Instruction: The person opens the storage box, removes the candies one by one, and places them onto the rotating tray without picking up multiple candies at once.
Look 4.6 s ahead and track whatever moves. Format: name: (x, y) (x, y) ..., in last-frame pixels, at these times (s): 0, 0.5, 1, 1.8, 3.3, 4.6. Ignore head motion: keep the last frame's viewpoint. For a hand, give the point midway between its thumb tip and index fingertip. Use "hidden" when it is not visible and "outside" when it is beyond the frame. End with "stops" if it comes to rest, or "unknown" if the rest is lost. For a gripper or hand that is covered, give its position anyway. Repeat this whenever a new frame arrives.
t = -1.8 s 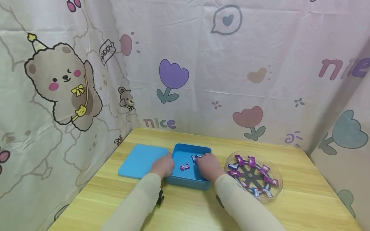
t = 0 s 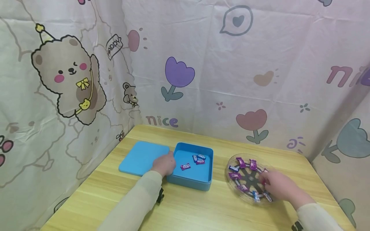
pink wrapped candy: (265, 182) (269, 189) (269, 191) (272, 193) stops
right hand: (261, 187) (267, 192) (267, 193) (250, 177) (179, 168) (180, 170)

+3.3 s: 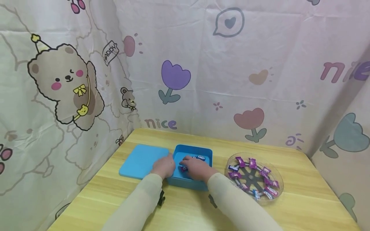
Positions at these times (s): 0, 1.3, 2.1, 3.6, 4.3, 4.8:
pink wrapped candy: (184, 167) (185, 170) (200, 160) (243, 169) stops
right hand: (178, 170) (180, 171) (195, 163) (240, 172) (212, 160) (195, 163)

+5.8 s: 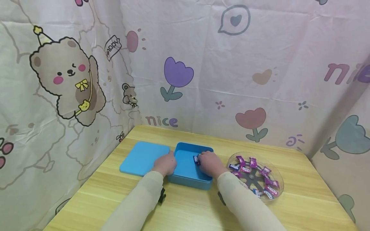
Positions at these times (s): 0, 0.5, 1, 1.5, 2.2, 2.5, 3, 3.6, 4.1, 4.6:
pink wrapped candy: (199, 162) (199, 163) (198, 164) (201, 160) (242, 159) (253, 165) (254, 170) stops
right hand: (196, 164) (195, 165) (195, 168) (197, 163) (241, 162) (249, 169) (251, 173) (250, 169) (234, 161) (206, 160)

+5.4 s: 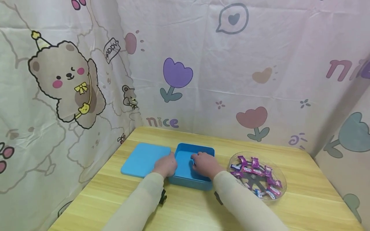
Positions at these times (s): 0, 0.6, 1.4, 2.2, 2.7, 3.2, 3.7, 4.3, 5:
blue wrapped candy: (195, 162) (194, 165) (193, 168) (224, 160) (245, 167) (248, 173) (247, 176) stops
right hand: (188, 164) (188, 167) (188, 168) (221, 163) (244, 169) (246, 175) (243, 177) (217, 163) (196, 160)

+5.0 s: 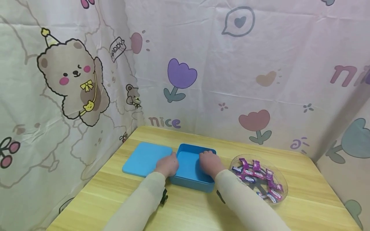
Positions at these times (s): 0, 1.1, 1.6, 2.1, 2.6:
blue wrapped candy: hidden (198, 166) (205, 164) (237, 166) (258, 179)
right hand: (198, 161) (194, 168) (200, 166) (233, 168) (255, 179)

